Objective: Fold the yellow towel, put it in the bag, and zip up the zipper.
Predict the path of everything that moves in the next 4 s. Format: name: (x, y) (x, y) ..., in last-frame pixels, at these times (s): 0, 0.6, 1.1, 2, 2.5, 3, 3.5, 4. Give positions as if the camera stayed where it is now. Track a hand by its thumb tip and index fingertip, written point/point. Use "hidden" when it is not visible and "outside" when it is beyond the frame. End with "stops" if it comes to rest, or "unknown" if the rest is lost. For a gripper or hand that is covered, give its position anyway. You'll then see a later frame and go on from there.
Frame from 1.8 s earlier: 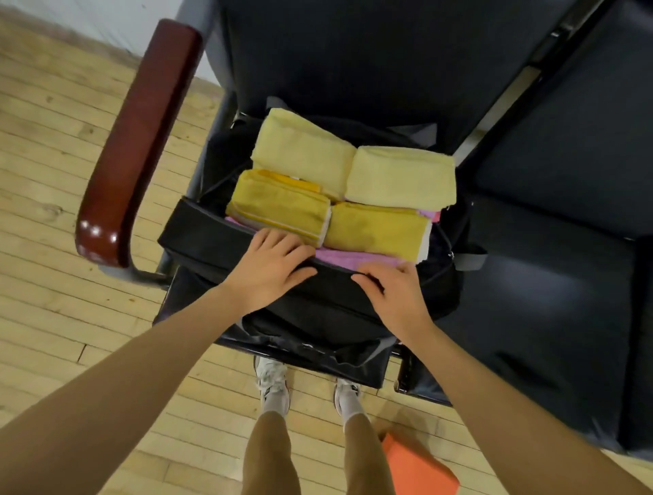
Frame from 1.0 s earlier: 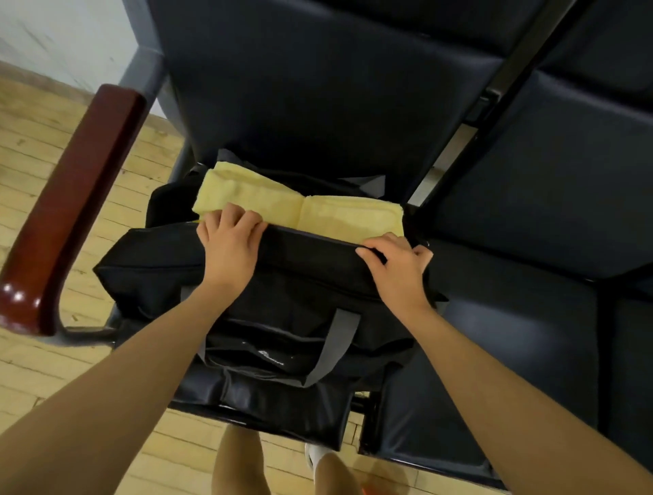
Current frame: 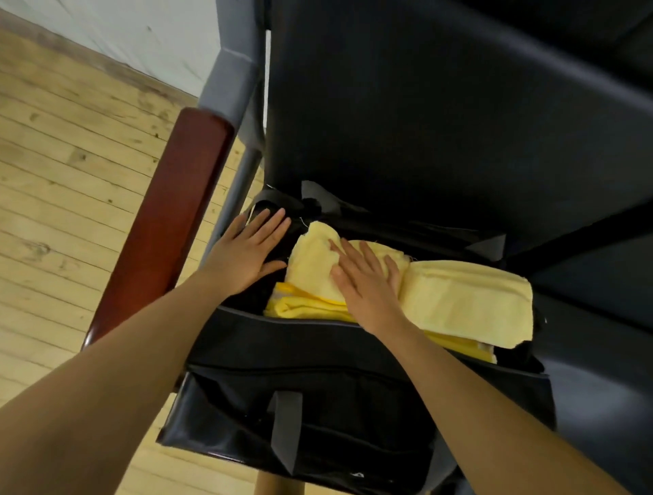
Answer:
black duffel bag with gray handles: (362, 337) (358, 344) (352, 352) (357, 352) (366, 350) (374, 348) (383, 351) (389, 348)
left hand: (284, 260)/(283, 219) (264, 267)/(265, 264) (264, 231)/(262, 229) (335, 256)/(328, 218) (332, 251)/(338, 223) (380, 242)/(378, 224) (378, 226)/(378, 213) (425, 234)/(427, 203)
right hand: (338, 268)/(330, 238) (318, 263)/(310, 240) (315, 280)/(305, 255) (361, 240)/(354, 238) (387, 245)/(383, 241) (403, 240)/(402, 235) (416, 252)/(418, 246) (471, 222)/(463, 222)

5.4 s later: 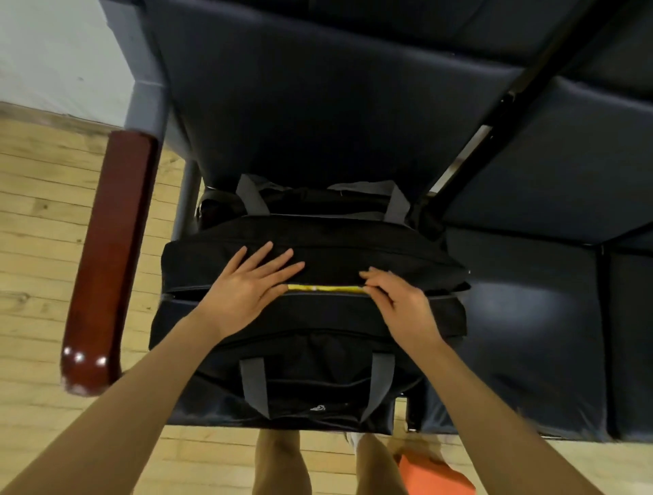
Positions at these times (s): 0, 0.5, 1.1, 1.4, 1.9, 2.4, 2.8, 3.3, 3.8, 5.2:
black duffel bag with gray handles: (311, 301) (329, 302) (347, 294) (358, 297) (374, 295) (390, 296) (396, 293) (406, 284) (408, 290) (333, 306)
metal zipper pull with red cord: hidden hidden (448, 304) (449, 305) (464, 310) (498, 300) (486, 294) (481, 278) (470, 275) (352, 271)
left hand: (285, 283)/(297, 260) (354, 289)/(349, 260) (465, 276)/(460, 260) (470, 291)/(452, 272) (465, 311)/(461, 267) (486, 310)/(471, 278) (488, 283)/(475, 283) (482, 262)/(471, 264) (467, 261)/(457, 267) (331, 268)/(319, 270)
right hand: (368, 290)/(362, 282) (408, 292)/(403, 276) (452, 293)/(442, 284) (445, 303)/(443, 296) (465, 307)/(471, 306) (495, 293)/(504, 301) (507, 281)/(506, 287) (467, 285)/(474, 287) (489, 287)/(485, 291) (478, 295)/(479, 305)

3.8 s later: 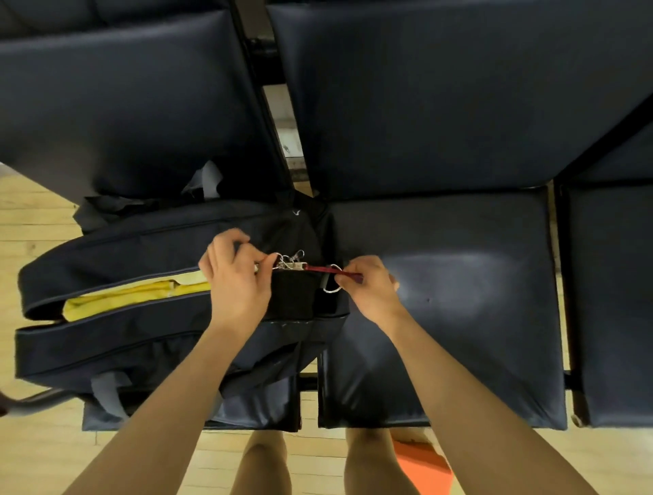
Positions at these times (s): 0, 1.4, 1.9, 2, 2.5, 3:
black duffel bag with gray handles: (189, 301) (129, 326) (139, 323) (136, 319) (114, 319) (90, 329)
metal zipper pull with red cord: (297, 266) (167, 283) (109, 292) (89, 301) (12, 315) (3, 320)
left hand: (271, 255)/(260, 263) (134, 286)/(136, 288) (83, 300)/(87, 304) (57, 307)/(63, 309) outside outside
right hand: (338, 273)/(338, 278) (276, 294)/(281, 305) (146, 308)/(148, 292) (156, 309)/(149, 305) (72, 331)/(71, 306) (28, 333)/(33, 332)

